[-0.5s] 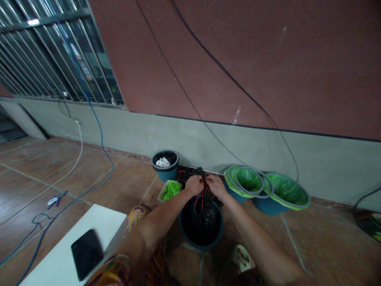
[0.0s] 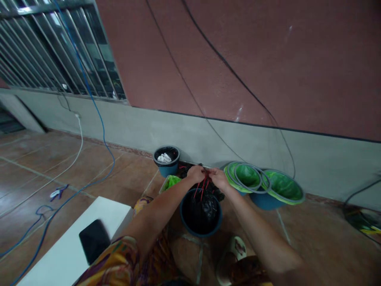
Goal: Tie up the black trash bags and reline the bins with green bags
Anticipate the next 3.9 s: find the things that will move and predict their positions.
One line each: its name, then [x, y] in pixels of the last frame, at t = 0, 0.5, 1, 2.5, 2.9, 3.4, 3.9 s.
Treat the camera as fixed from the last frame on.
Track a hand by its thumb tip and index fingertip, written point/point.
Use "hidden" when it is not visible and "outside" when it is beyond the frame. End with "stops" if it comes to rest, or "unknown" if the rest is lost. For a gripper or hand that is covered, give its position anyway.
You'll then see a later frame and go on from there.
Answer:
left hand: [205, 173]/[206, 174] [202, 186]/[204, 182] [206, 190]/[208, 188] [196, 188]/[199, 192] unknown
right hand: [209, 175]/[204, 174] [204, 186]/[204, 189] [203, 181]/[203, 184] [215, 182]/[212, 179] [202, 180]/[195, 180] [202, 183]/[201, 182] [209, 194]/[206, 197]

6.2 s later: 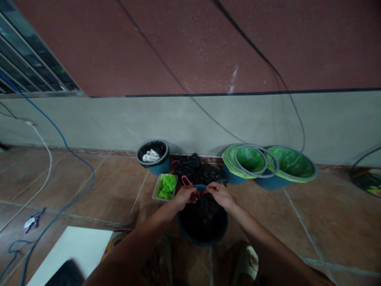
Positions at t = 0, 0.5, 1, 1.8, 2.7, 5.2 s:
black trash bag with red drawstring: [205, 210] [207, 213] [206, 215] [204, 213] [205, 217] [203, 225]
left hand: [198, 191]/[199, 194] [208, 202]/[206, 199] [203, 196]/[204, 199] [202, 197]/[201, 197] [198, 197]/[202, 197] [201, 218]/[200, 209]
right hand: [208, 189]/[205, 191] [205, 192]/[204, 195] [208, 202]/[200, 199] [206, 196]/[204, 201] [202, 199]/[199, 202] [206, 210]/[203, 210]

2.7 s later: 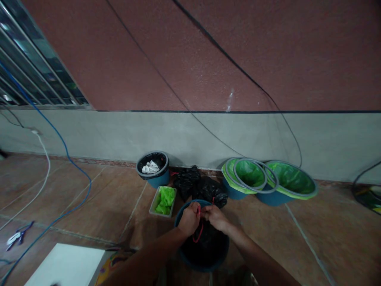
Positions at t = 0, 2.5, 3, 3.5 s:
black trash bag with red drawstring: [205, 236] [203, 245] [204, 247] [209, 238]
left hand: [198, 213]/[202, 213] [200, 237]/[200, 226] [200, 223]/[205, 223] [196, 212]/[200, 208]
right hand: [202, 216]/[198, 218] [206, 227]/[203, 228] [200, 237]/[199, 214] [210, 219]/[205, 221]

